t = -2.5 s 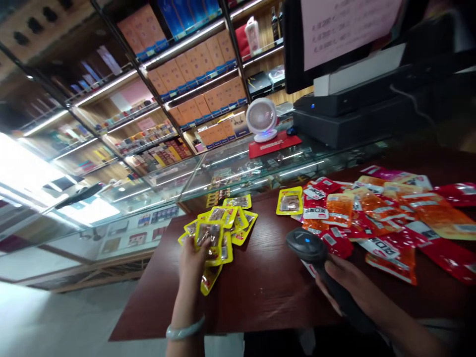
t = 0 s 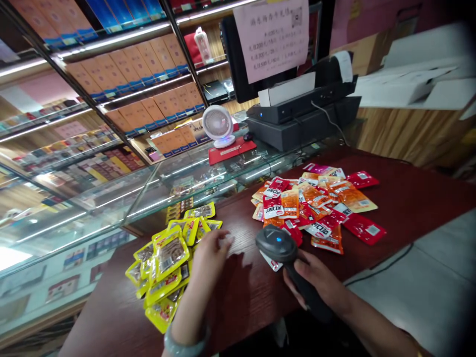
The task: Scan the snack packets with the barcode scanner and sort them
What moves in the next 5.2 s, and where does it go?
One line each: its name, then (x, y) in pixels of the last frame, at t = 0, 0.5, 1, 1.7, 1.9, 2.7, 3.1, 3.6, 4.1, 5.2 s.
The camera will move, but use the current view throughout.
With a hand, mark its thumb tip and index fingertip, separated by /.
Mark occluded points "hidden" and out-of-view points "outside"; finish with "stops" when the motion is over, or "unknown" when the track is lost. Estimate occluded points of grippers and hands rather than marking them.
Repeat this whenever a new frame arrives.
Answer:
black barcode scanner: (287, 257) (324, 239) (297, 176) (270, 188) (270, 189) (266, 193) (266, 195) (263, 200) (263, 197) (262, 205)
small orange snack packet: hidden (263, 199) (256, 219) (252, 225) (249, 224) (235, 214) (242, 216) (239, 213) (224, 209) (224, 209)
small red and white snack packet: (272, 203) (272, 203) (276, 190) (260, 216) (260, 216) (260, 216) (260, 216) (260, 216) (260, 216) (250, 228)
left hand: (230, 239)/(226, 236) (278, 206)/(263, 205) (244, 203)/(241, 204) (246, 212)/(246, 212) (245, 213)/(244, 215) (229, 204)/(232, 205) (246, 213)/(240, 211) (241, 209)/(237, 203) (223, 211)/(207, 202) unknown
right hand: (294, 259)/(284, 266) (329, 242)/(323, 256) (301, 178)/(297, 189) (269, 187)/(269, 194) (268, 188)/(269, 195) (265, 195)/(267, 200) (264, 197)/(265, 202) (263, 203)/(264, 208) (264, 201)/(265, 206) (264, 208)/(262, 213)

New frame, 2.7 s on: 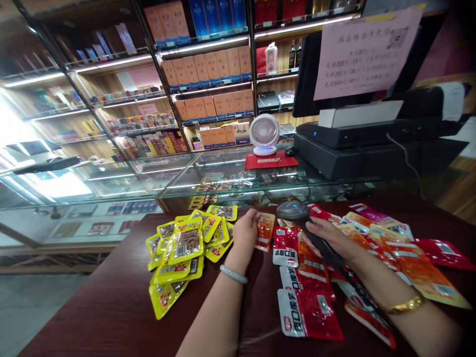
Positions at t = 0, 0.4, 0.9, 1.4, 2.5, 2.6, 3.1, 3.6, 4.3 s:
black barcode scanner: (305, 220) (303, 223) (298, 227) (300, 225) (296, 233) (297, 231) (291, 241) (299, 230) (302, 228)
small orange snack packet: (264, 231) (270, 235) (267, 230) (251, 219) (252, 220) (252, 220) (252, 220) (252, 220) hidden
small red and white snack packet: (286, 246) (286, 246) (286, 246) (286, 246) (277, 254) (276, 255) (260, 224) (243, 215) (239, 226)
left hand: (256, 215)/(258, 217) (270, 230)/(263, 226) (266, 225)/(262, 217) (246, 218)/(233, 204) unknown
right hand: (304, 223)/(302, 228) (302, 225)/(299, 229) (299, 231)/(296, 236) (302, 230)/(298, 234) (300, 237)/(292, 240) (301, 234)/(292, 237) (296, 245)/(293, 253) (304, 233)/(301, 241) (307, 229)/(307, 240)

